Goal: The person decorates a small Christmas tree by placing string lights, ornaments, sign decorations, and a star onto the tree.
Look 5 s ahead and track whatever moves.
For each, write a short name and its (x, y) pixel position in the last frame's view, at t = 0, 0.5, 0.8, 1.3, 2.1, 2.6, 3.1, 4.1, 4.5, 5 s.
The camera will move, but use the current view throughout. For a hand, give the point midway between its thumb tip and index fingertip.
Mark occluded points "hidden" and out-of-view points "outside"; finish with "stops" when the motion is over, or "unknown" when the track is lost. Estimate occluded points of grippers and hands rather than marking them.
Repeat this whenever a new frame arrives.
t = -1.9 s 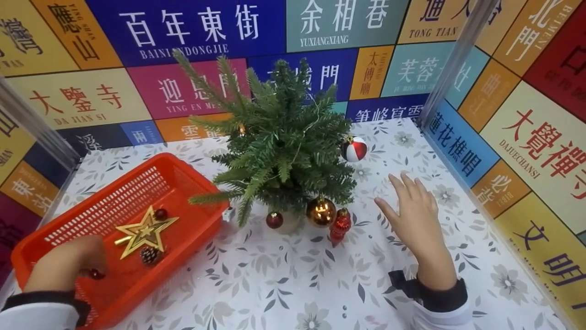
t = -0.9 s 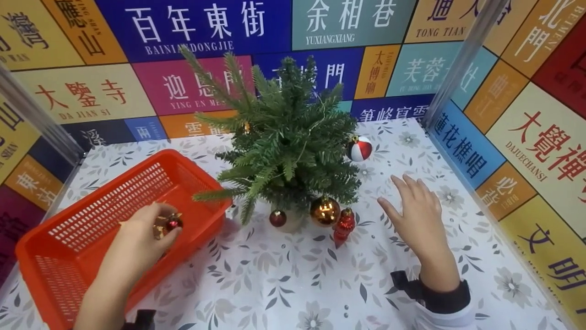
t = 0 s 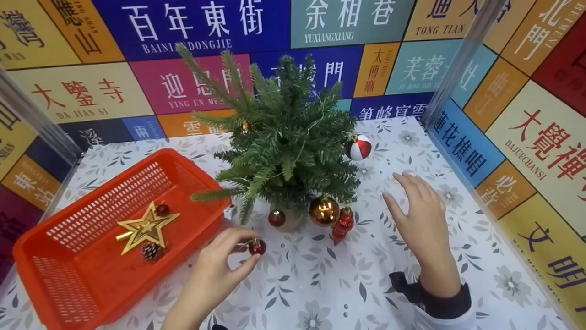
small shiny red bauble: (257, 247) (277, 253) (291, 258) hidden hidden (298, 264) (295, 253) (310, 197) (307, 197) (302, 199)
left hand: (265, 244) (287, 248) (302, 252) (308, 258) (311, 260) (312, 256) (309, 233) (307, 161) (306, 159) (300, 160)
right hand: (395, 180) (374, 198) (325, 242) (294, 259) (299, 261) (302, 252) (307, 226) (323, 156) (323, 149) (319, 158)

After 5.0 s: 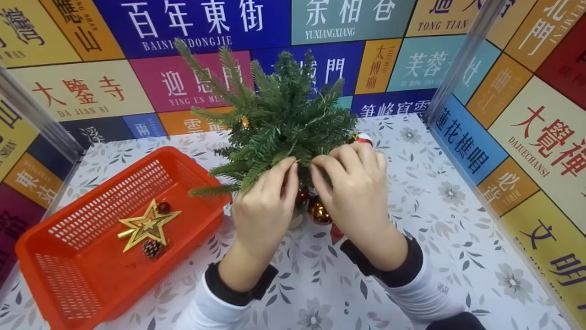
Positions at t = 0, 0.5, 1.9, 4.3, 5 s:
left hand: (300, 158) (303, 170) (229, 201) (234, 220) unknown
right hand: (320, 156) (324, 169) (293, 234) (330, 210) (384, 188)

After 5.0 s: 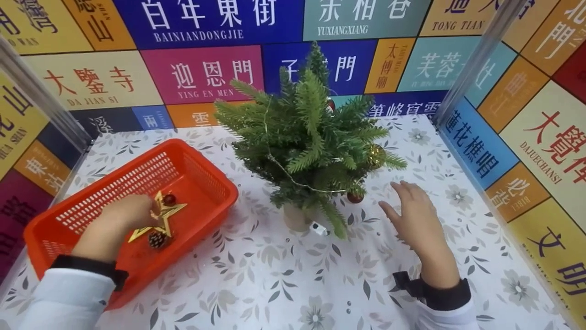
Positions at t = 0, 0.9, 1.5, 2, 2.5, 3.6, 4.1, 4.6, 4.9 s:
frosted pine cone ornament: (157, 239) (157, 237) (189, 189) (245, 225) (289, 250) (318, 239) (321, 199) (322, 191) (321, 188)
right hand: (392, 189) (402, 186) (409, 179) (395, 201) (344, 243) (327, 215) (337, 179) (344, 154) (342, 149)

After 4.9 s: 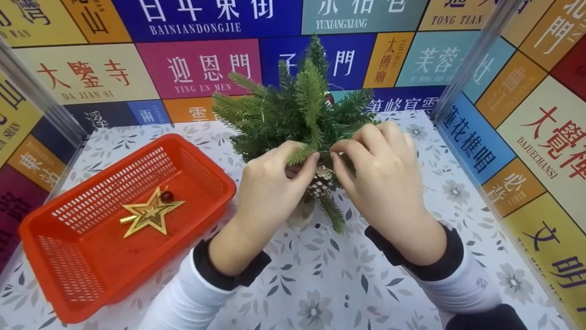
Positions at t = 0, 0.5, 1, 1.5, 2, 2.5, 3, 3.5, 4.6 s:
left hand: (321, 150) (319, 155) (323, 159) (320, 160) (275, 186) (260, 202) (282, 204) (294, 203) (277, 214)
right hand: (342, 143) (341, 146) (341, 153) (340, 153) (384, 200) (364, 242) (334, 218) unknown

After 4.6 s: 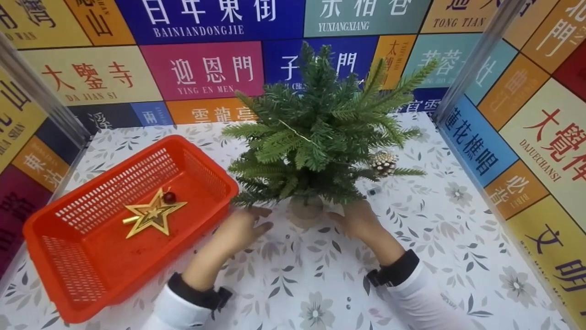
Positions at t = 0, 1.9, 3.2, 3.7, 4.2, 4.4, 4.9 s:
small matte dark red bauble: (168, 198) (171, 182) (262, 224) (306, 244) (303, 246) (299, 248) (316, 251)
left hand: (279, 215) (181, 184) (270, 224) (311, 243) (308, 245) (305, 247) (315, 247)
right hand: (334, 196) (376, 208) (333, 225) (317, 236) (327, 238) (337, 233) (332, 226)

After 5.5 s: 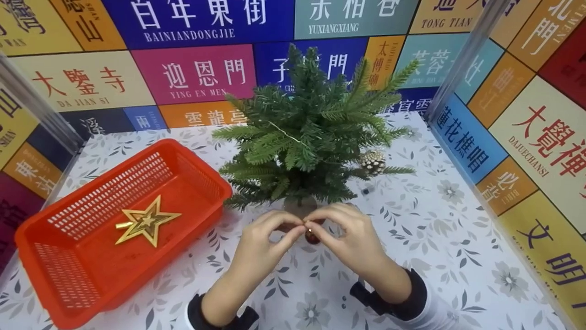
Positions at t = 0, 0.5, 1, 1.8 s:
small matte dark red bauble: (312, 236) (297, 217) (290, 210) (290, 216)
left hand: (308, 223) (293, 200) (286, 187) (291, 196)
right hand: (312, 218) (309, 198) (305, 183) (311, 195)

